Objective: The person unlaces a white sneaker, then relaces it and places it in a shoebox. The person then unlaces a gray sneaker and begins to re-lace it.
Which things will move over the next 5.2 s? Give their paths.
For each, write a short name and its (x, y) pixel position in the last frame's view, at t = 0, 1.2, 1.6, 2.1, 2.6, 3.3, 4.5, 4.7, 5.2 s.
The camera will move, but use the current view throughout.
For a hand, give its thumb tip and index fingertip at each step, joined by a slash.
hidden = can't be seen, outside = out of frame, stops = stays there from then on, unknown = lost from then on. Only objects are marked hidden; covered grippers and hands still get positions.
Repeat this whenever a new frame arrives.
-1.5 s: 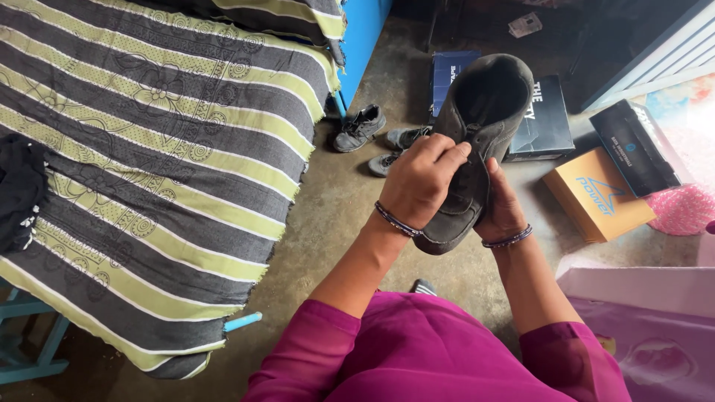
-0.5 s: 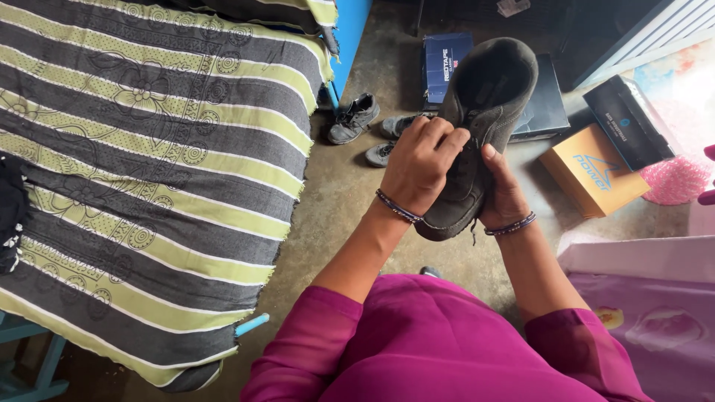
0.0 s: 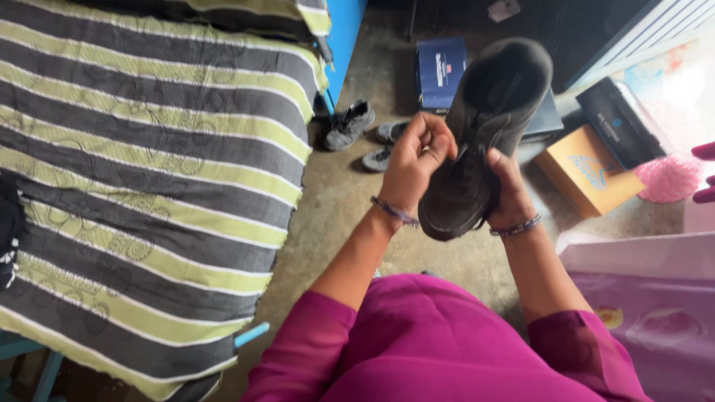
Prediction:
dark gray sneaker: (484, 138) (485, 140) (485, 142) (485, 143) (487, 138) (478, 146) (479, 145) (482, 141) (458, 162)
dark shoelace: (467, 159) (470, 158) (454, 151) (466, 164) (469, 156) (450, 157) (466, 157) (470, 157) (450, 178)
left hand: (456, 141)/(449, 134) (454, 150)/(451, 151) (420, 129)/(412, 121) (440, 151)/(444, 151) (452, 141)/(442, 122) (375, 127)/(382, 120) (426, 127)/(426, 117) (451, 142)/(452, 97) (450, 140)/(432, 134)
right hand: (492, 151)/(477, 126) (484, 159)/(498, 120) (491, 155)/(504, 123) (487, 156)/(500, 125) (493, 150)/(504, 115) (484, 158)/(493, 116) (501, 149)/(470, 133) (500, 146)/(468, 132) (479, 160)/(464, 130)

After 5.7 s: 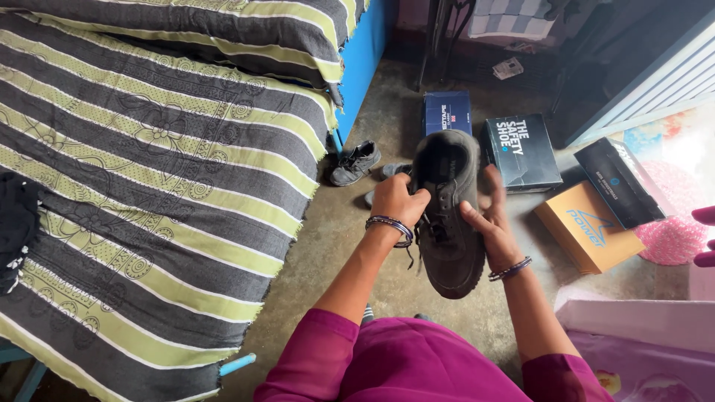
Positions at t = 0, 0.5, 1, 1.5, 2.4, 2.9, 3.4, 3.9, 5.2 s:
dark gray sneaker: (449, 214) (435, 208) (432, 202) (417, 197) (416, 195) (403, 194) (427, 205) (451, 207) (481, 206)
dark shoelace: (438, 224) (434, 224) (430, 217) (423, 202) (414, 209) (456, 218) (421, 220) (442, 222) (468, 225)
left hand: (421, 190)/(411, 193) (416, 187)/(404, 178) (409, 180)/(399, 169) (396, 176)/(385, 163) (394, 177)/(385, 164) (382, 172)/(372, 159) (403, 179)/(393, 161) (426, 183)/(419, 147) (468, 212)/(461, 216)
right hand: (463, 207)/(479, 169) (432, 217)/(430, 208) (436, 214)/(437, 211) (447, 200)/(449, 183) (426, 207)/(423, 190) (523, 180)/(520, 178) (478, 183)/(437, 183) (493, 184)/(444, 178) (525, 190)/(479, 177)

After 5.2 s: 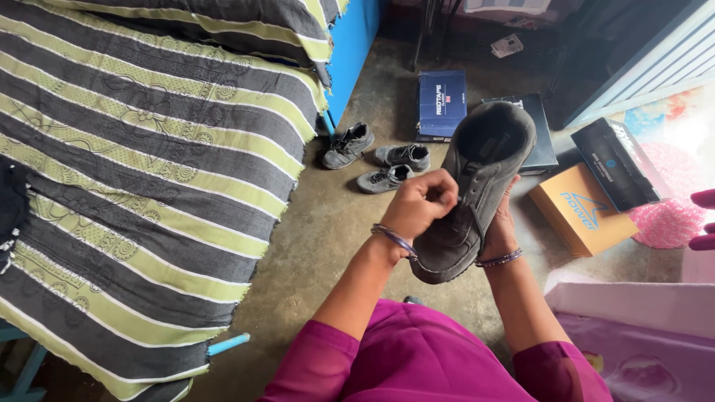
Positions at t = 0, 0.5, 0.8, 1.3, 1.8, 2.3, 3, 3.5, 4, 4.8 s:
dark gray sneaker: (475, 190) (480, 194) (498, 190) (501, 187) (490, 188) (486, 187) (483, 187) (484, 187) (522, 183) (469, 219)
dark shoelace: (463, 207) (467, 202) (462, 189) (487, 205) (479, 208) (472, 205) (473, 205) (476, 205) (454, 185) (463, 228)
left hand: (463, 194)/(456, 198) (455, 186)/(443, 184) (425, 158)/(428, 164) (477, 191)/(486, 174) (447, 194)/(465, 188) (451, 195)/(456, 193) (456, 193)/(463, 183) (441, 189)/(457, 181) (349, 185)/(351, 175) (438, 212)/(453, 197)
right hand: (519, 173)/(473, 160) (529, 178)/(483, 164) (550, 177)/(503, 159) (547, 173)/(497, 160) (534, 172)/(483, 165) (529, 170)/(482, 161) (524, 169)/(477, 166) (528, 166)/(477, 158) (543, 166)/(502, 151) (498, 178)/(488, 168)

